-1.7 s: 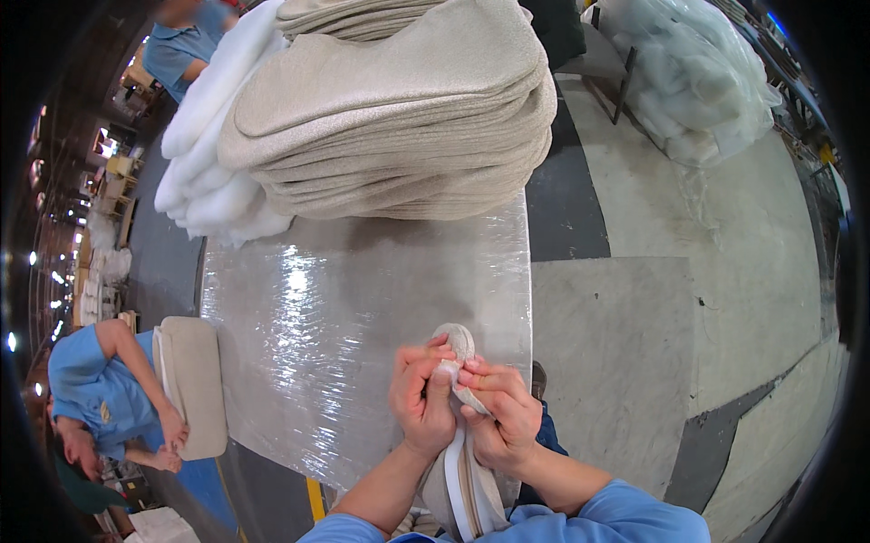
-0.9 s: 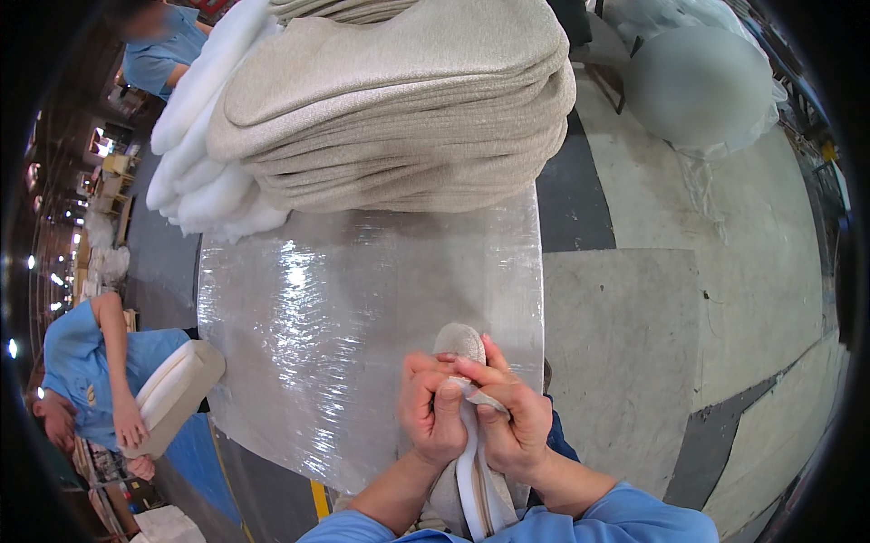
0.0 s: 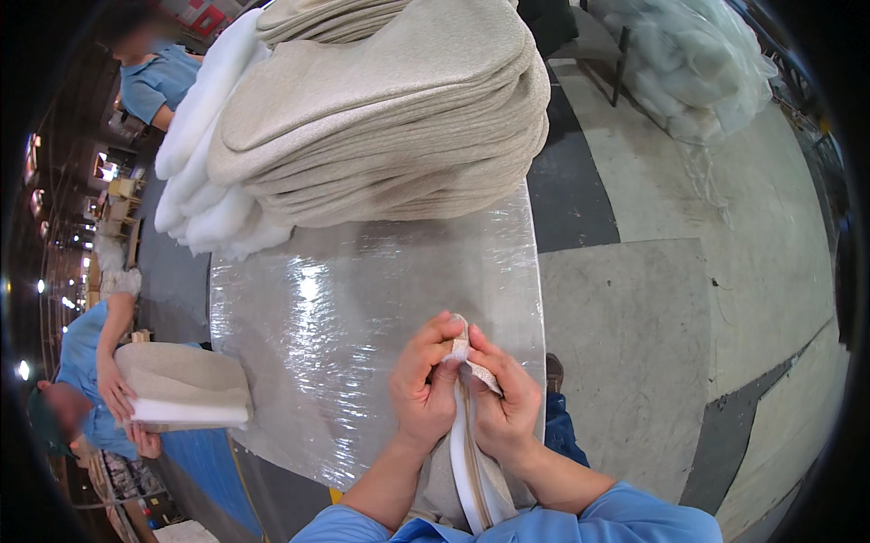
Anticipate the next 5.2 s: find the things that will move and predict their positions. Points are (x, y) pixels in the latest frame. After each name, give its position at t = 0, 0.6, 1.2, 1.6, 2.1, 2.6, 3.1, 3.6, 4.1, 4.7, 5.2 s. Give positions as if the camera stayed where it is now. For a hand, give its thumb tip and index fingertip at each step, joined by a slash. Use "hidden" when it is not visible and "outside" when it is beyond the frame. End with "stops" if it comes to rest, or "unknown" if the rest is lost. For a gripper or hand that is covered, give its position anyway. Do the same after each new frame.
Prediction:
beige fabric-covered padded chair panel: (465, 434) (441, 439) (493, 493) (498, 494) (508, 484) (499, 497) (497, 496) (486, 495) (486, 464) (478, 492) (478, 475)
left hand: (456, 353)/(460, 348) (410, 373)/(421, 371) (474, 387)/(485, 390) (472, 408)/(479, 412) (478, 415)/(483, 416) (483, 435)/(481, 427) (482, 434)/(480, 431) (470, 434)/(478, 430) (415, 279)/(456, 262) (436, 353)/(442, 277) (461, 418)/(468, 368)
right hand: (476, 374)/(466, 353) (446, 404)/(430, 387) (501, 433)/(495, 416) (510, 455)/(493, 442) (543, 358)/(482, 377) (485, 377)/(481, 401) (479, 376)/(481, 403) (523, 413)/(492, 300) (520, 287)/(487, 263) (451, 397)/(476, 289) (495, 424)/(483, 386)

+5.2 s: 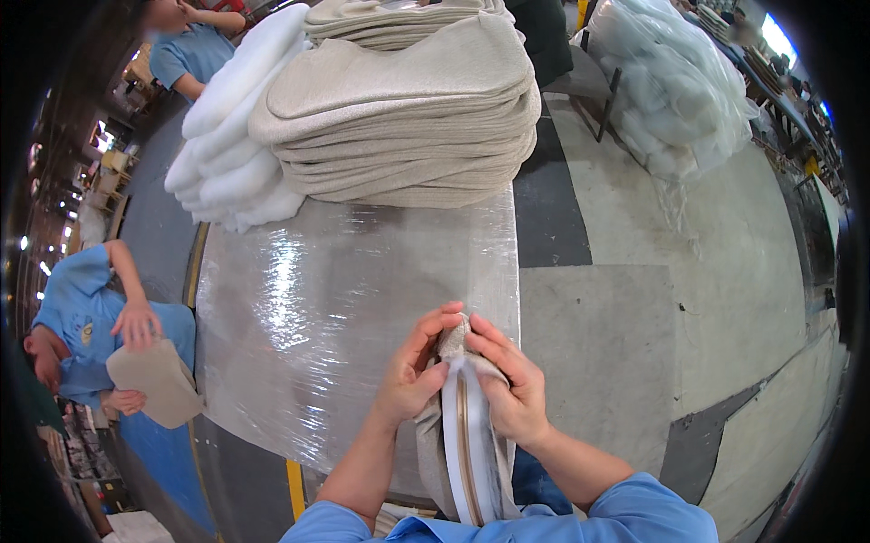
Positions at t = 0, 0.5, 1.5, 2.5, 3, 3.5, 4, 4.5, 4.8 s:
beige fabric-covered padded chair panel: (464, 424) (465, 423) (454, 415) (459, 424) (413, 397) (436, 457) (441, 494) (391, 436) (421, 456)
left hand: (450, 366)/(458, 319) (457, 342)/(455, 343) (430, 355)/(429, 356) (381, 446)/(403, 435) (325, 479)/(355, 453) (329, 486)/(351, 470) (343, 505)/(351, 492) (324, 487)/(306, 452) (335, 491)/(328, 463)
right hand: (479, 377)/(470, 335) (475, 358)/(472, 339) (462, 265)/(431, 257) (443, 301)/(446, 299) (474, 249)/(469, 255) (539, 356)/(534, 358) (518, 433)/(512, 426) (528, 343)/(505, 319) (533, 330)/(513, 344)

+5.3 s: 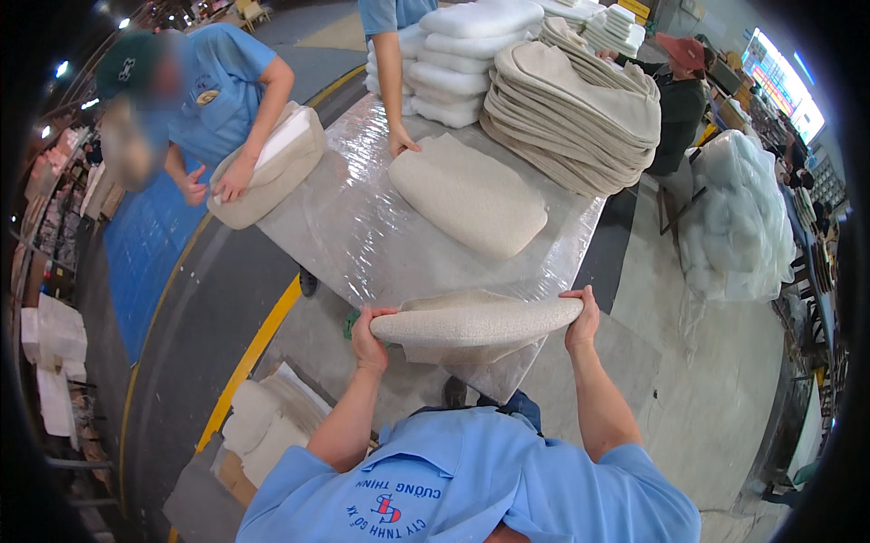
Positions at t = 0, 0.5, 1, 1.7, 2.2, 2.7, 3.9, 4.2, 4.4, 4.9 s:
beige fabric-covered padded chair panel: (476, 326) (459, 316) (469, 307) (456, 321) (443, 305) (442, 299) (449, 303) (443, 310) (454, 290) (448, 281)
left hand: (363, 305)/(389, 308) (316, 271)/(347, 257) (427, 292)/(444, 280) (443, 321)/(448, 316) (445, 293)/(423, 280) (452, 312)/(412, 294) (418, 286)/(419, 271) (417, 286)/(422, 278) (405, 265)/(419, 256) (400, 259)/(421, 252)
right hand: (589, 282)/(564, 293) (582, 323)/(564, 325) (487, 298)/(472, 278) (463, 291)/(452, 276) (445, 295)/(437, 287) (439, 198)/(441, 172) (450, 249)/(434, 239) (442, 263)/(428, 259) (432, 234)/(410, 251) (432, 219)/(408, 235)

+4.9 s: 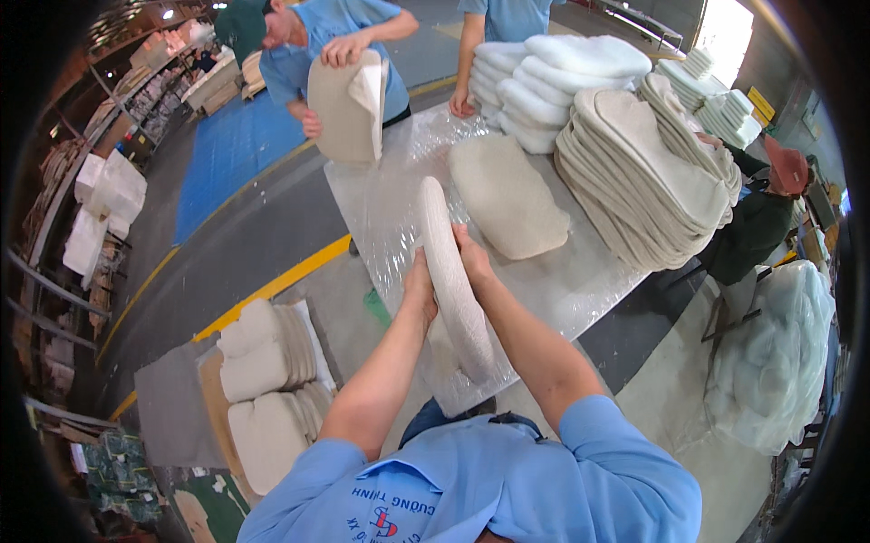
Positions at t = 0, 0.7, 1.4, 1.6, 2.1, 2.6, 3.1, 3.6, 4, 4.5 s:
beige fabric-covered padded chair panel: (453, 285) (467, 290) (434, 263) (431, 287) (476, 298) (459, 324) (475, 339) (479, 362) (489, 368) (478, 359)
left hand: (417, 246)/(441, 250) (452, 310)/(454, 287) (409, 311)/(382, 277) (360, 339)/(350, 307) (371, 343)/(376, 316) (362, 356)/(345, 323) (361, 360)/(374, 348) (393, 361)/(406, 375) (407, 353)/(404, 371) (377, 361)/(393, 361)
right hand: (460, 223)/(436, 230) (496, 275)/(464, 277) (498, 246)/(477, 250) (551, 220)/(523, 225) (620, 258)/(598, 275) (585, 291)/(564, 296) (571, 323)/(561, 323) (547, 347)/(541, 363) (543, 346)/(540, 364) (590, 326)/(562, 335)

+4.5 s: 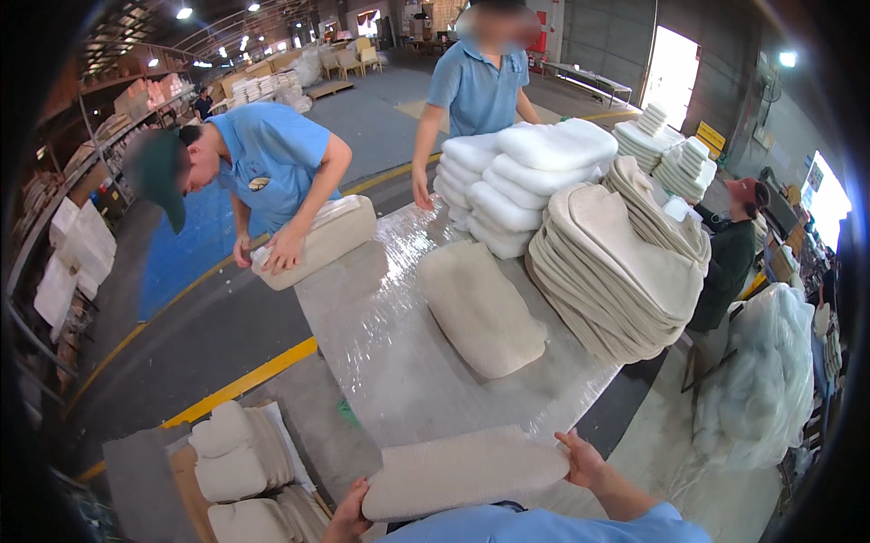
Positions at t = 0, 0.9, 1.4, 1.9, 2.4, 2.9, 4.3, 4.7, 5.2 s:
beige fabric-covered padded chair panel: (465, 472) (468, 458) (518, 448) (480, 452) (471, 458) (463, 428) (468, 449) (474, 450) (480, 445)
left hand: (364, 480)/(379, 478) (406, 465)/(417, 463) (521, 414)/(544, 369) (485, 409)/(514, 370) (452, 513)/(462, 435) (432, 346)/(439, 324) (497, 366)/(504, 361) (501, 376)/(502, 363) (497, 382)/(502, 367)
right hand: (574, 428)/(547, 438) (557, 396)/(531, 403) (595, 389)/(574, 362) (530, 423)/(565, 383) (534, 423)/(531, 422) (460, 449)/(481, 429) (520, 363)/(514, 357) (520, 370)/(521, 367) (510, 379)/(514, 375)

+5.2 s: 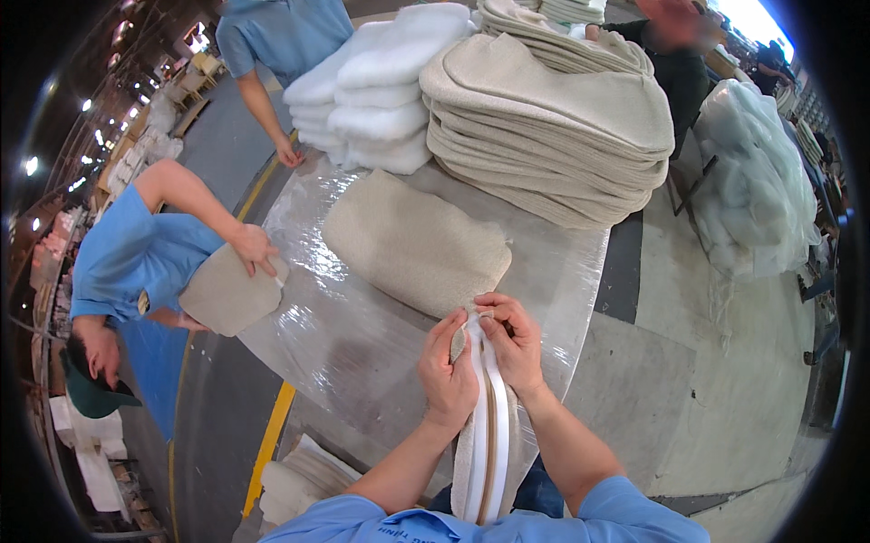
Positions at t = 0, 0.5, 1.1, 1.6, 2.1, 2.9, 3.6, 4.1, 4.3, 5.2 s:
beige fabric-covered padded chair panel: (487, 418) (487, 409) (483, 391) (484, 396) (474, 383) (472, 372) (464, 370) (459, 365) (457, 365) (456, 377)
left hand: (466, 335)/(463, 313) (464, 339)/(470, 324) (466, 350)/(466, 328) (460, 346)/(458, 329) (460, 353)/(463, 341) (471, 386)/(473, 372) (453, 371)/(454, 356) (447, 383)/(449, 372) (443, 381)/(445, 369) (454, 377)/(447, 360)
right hand: (481, 322)/(482, 315) (484, 333)/(487, 332) (480, 339)/(485, 335) (469, 339)/(465, 327) (472, 341)/(469, 334) (476, 365)/(477, 363) (468, 357)/(466, 354) (459, 369)/(458, 364) (455, 369)/(451, 363) (451, 361)/(444, 349)

